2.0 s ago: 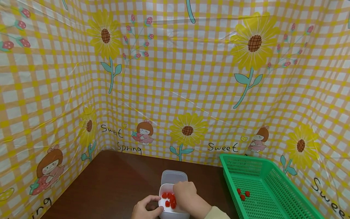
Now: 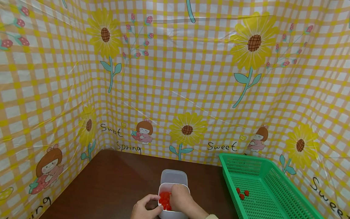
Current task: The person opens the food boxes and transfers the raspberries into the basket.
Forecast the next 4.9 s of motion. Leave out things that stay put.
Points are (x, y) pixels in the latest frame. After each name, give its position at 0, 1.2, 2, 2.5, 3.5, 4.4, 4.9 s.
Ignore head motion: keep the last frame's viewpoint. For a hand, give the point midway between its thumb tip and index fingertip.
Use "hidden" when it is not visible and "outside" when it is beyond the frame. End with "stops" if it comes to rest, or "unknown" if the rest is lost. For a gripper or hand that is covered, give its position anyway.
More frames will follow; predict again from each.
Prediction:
red raspberry: hidden hidden (169, 191) (178, 179) (204, 165) (231, 167) (241, 175)
right hand: (181, 195) (181, 195) (182, 193) (189, 182) (215, 167) (245, 167) (254, 172)

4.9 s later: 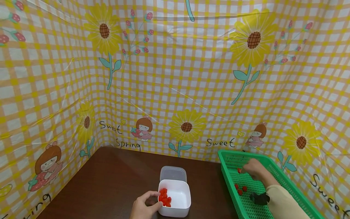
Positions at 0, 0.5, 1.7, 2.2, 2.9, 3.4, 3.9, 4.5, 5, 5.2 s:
red raspberry: (240, 171) (242, 178) (241, 188) stops
right hand: (253, 168) (254, 175) (239, 166) (223, 162) (205, 169) (193, 176) (184, 183) (178, 192) (177, 197) (177, 196)

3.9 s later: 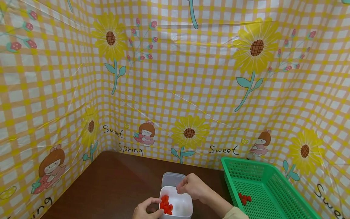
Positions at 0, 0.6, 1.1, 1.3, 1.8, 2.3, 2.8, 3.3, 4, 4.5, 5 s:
red raspberry: hidden hidden hidden hidden hidden hidden (166, 204) (164, 197) (177, 182) (191, 173) (203, 167)
right hand: (186, 190) (179, 199) (178, 205) (178, 203) (177, 200) (177, 204) (177, 203) (175, 199) (186, 182) (200, 172) (211, 166)

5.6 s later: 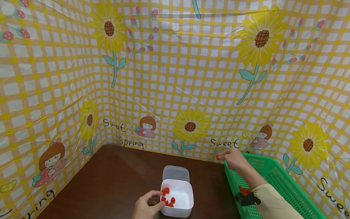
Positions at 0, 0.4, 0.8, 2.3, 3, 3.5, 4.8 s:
red raspberry: (218, 157) (230, 157) (239, 160) (244, 183) (236, 177) stops
right hand: (226, 156) (238, 157) (250, 161) (257, 178) (242, 167) (229, 162) (196, 181)

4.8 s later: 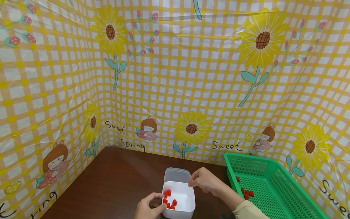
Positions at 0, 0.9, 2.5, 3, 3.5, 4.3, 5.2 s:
red raspberry: hidden hidden hidden hidden (171, 206) (179, 190) (206, 169)
right hand: (197, 183) (185, 200) (182, 207) unknown

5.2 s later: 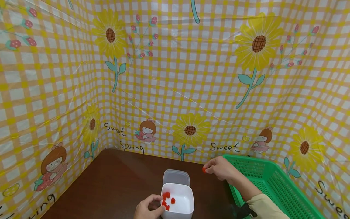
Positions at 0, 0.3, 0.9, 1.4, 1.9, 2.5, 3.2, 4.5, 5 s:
red raspberry: (205, 170) (213, 168) (226, 168) (233, 169) (239, 170) (242, 176) hidden (244, 185) (244, 185)
right hand: (213, 169) (222, 167) (235, 166) (241, 168) (247, 169) (251, 176) unknown

